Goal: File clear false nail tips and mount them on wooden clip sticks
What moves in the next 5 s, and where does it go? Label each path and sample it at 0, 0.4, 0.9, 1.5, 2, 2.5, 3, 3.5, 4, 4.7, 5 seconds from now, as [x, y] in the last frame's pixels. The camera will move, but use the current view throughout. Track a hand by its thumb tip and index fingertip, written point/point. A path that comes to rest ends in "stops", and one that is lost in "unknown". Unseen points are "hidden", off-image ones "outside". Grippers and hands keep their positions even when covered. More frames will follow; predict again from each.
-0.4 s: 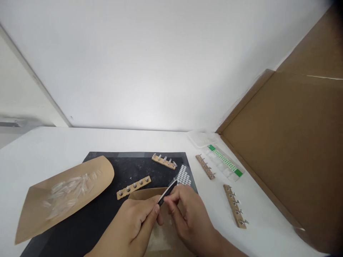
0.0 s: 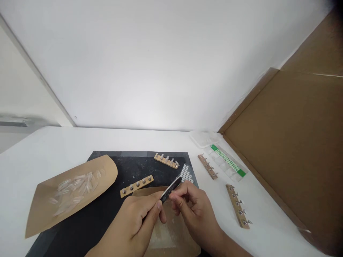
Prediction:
clear false nail tip: [170, 195] [171, 192] [173, 188] [174, 187] [169, 195] [176, 189] [175, 193] [175, 191] [171, 194] [168, 199] [171, 194]
left hand: [162, 201]/[163, 224] [163, 198]/[163, 223] [165, 199]/[164, 224] [166, 201]/[162, 223] [164, 201]/[162, 224] [166, 203]/[165, 220] [162, 198]/[168, 192] [163, 199]/[171, 197] [165, 200]/[176, 200] [170, 206]/[179, 201] [171, 208]/[176, 201]
right hand: [171, 193]/[172, 203] [170, 192]/[175, 198] [175, 185]/[178, 194] [177, 188]/[177, 198] [175, 193]/[174, 205] [180, 192]/[178, 199] [180, 193]/[176, 192] [179, 193]/[178, 193] [174, 195]/[175, 199] [172, 198]/[173, 204] [175, 194]/[175, 199]

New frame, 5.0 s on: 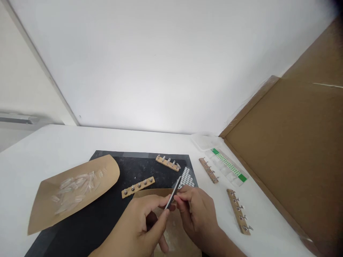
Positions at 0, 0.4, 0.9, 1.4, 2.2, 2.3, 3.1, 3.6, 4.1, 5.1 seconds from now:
clear false nail tip: [174, 196] [171, 200] [175, 197] [178, 191] [173, 203] [175, 201] [176, 195] [171, 204] [175, 192] [172, 196]
left hand: [174, 210]/[178, 203] [175, 212]/[181, 206] [173, 207]/[179, 203] [175, 210]/[182, 210] [177, 216]/[178, 230] [177, 216]/[177, 229] [178, 215]/[175, 231] [178, 213]/[178, 227] [176, 214]/[175, 227] [177, 217]/[172, 229]
right hand: [178, 196]/[178, 201] [174, 200]/[176, 206] [176, 197]/[179, 205] [182, 192]/[182, 200] [177, 205]/[176, 214] [179, 199]/[179, 208] [179, 197]/[180, 206] [175, 202]/[177, 212] [178, 193]/[178, 202] [176, 194]/[178, 204]

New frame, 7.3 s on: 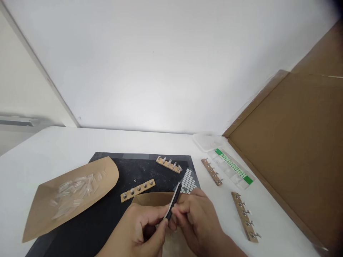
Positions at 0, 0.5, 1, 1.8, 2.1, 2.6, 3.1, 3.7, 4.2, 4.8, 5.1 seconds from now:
black and white nail file: [171, 208] [172, 206] [172, 210] hidden hidden [174, 207] [173, 208] [172, 205] [173, 208] [171, 215] [173, 220]
clear false nail tip: [173, 207] [176, 197] [171, 212] [188, 193] [187, 189] [184, 191] [178, 196] [174, 205] [194, 181] [199, 180] [200, 180]
left hand: [180, 220]/[182, 231] [180, 218]/[182, 236] [183, 224]/[178, 241] unknown
right hand: [177, 203]/[179, 214] [178, 202]/[181, 212] [176, 207]/[179, 219] [193, 193]/[193, 205] [191, 187]/[193, 199] [187, 189]/[189, 200] [182, 198]/[182, 207] [179, 205]/[180, 216] [200, 180]/[199, 193] [204, 178]/[203, 190] [203, 181]/[204, 193]

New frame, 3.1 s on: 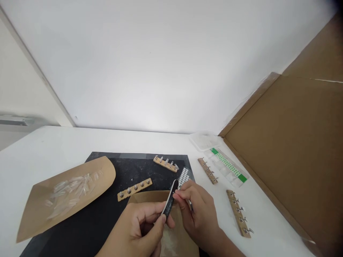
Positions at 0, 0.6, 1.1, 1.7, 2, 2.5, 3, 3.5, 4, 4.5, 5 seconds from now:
black and white nail file: [168, 205] [167, 202] [168, 205] [167, 212] [169, 217] [165, 222] [156, 223] hidden hidden hidden hidden
clear false nail tip: [174, 193] [170, 202] [190, 178] [194, 177] [195, 177] [177, 201] [175, 214] [175, 219] [173, 224] [176, 220] [174, 221]
left hand: [176, 213]/[174, 228] [174, 213]/[179, 219] [170, 220]/[176, 214] [162, 217]/[176, 207] [161, 228]/[171, 216] [164, 209]/[176, 207] [171, 219]/[179, 210] [170, 221]/[174, 221] [171, 221]/[171, 226] [169, 207]/[170, 214] [170, 218]/[169, 221]
right hand: [178, 195]/[177, 203] [175, 202]/[176, 212] [195, 178]/[194, 190] [198, 175]/[198, 187] [197, 178]/[199, 190] [180, 202]/[183, 205] [179, 217]/[181, 224] [178, 222]/[180, 229] [174, 229]/[178, 234] [176, 224]/[183, 230] [176, 227]/[180, 230]

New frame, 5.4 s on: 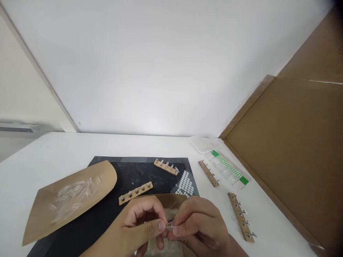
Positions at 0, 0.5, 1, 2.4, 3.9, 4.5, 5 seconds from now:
clear false nail tip: [170, 227] [172, 217] [172, 214] [172, 216] [170, 212] [172, 202] [177, 189]
left hand: [168, 219]/[163, 227] [163, 207]/[162, 221] [163, 211]/[165, 223] [164, 213]/[168, 212] [165, 217]/[171, 224] [165, 215]/[175, 222] [166, 223]/[169, 223]
right hand: [171, 235]/[177, 239] [175, 224]/[180, 226] [174, 223]/[179, 226] [173, 225]/[179, 224] [173, 215]/[177, 219] [177, 202]/[178, 208] [179, 195]/[179, 193]

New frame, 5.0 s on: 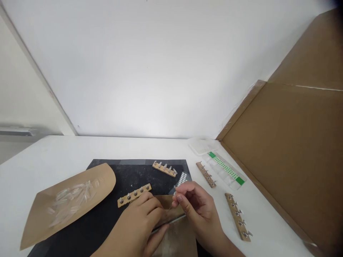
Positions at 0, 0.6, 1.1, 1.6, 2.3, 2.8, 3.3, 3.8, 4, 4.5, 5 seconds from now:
black and white nail file: [166, 223] [166, 221] [168, 222] [164, 204] [166, 202] stops
clear false nail tip: [175, 189] [175, 194] [176, 198] [176, 198] [175, 198] [170, 202] [173, 196] [167, 202] [170, 199] [169, 200] [167, 201]
left hand: [165, 224]/[167, 223] [158, 227]/[161, 228] [158, 226]/[160, 229] [163, 209]/[166, 216] [163, 211]/[171, 200] [162, 209]/[171, 201] stops
right hand: [178, 194]/[177, 193] [179, 197]/[179, 197] [181, 200]/[177, 201] [181, 198]/[183, 200] [177, 198]/[181, 203] [177, 201]/[177, 208] [178, 198]/[178, 206] [173, 201]/[174, 209] [172, 200]/[174, 204] [170, 200]/[175, 203] [169, 199]/[175, 202]

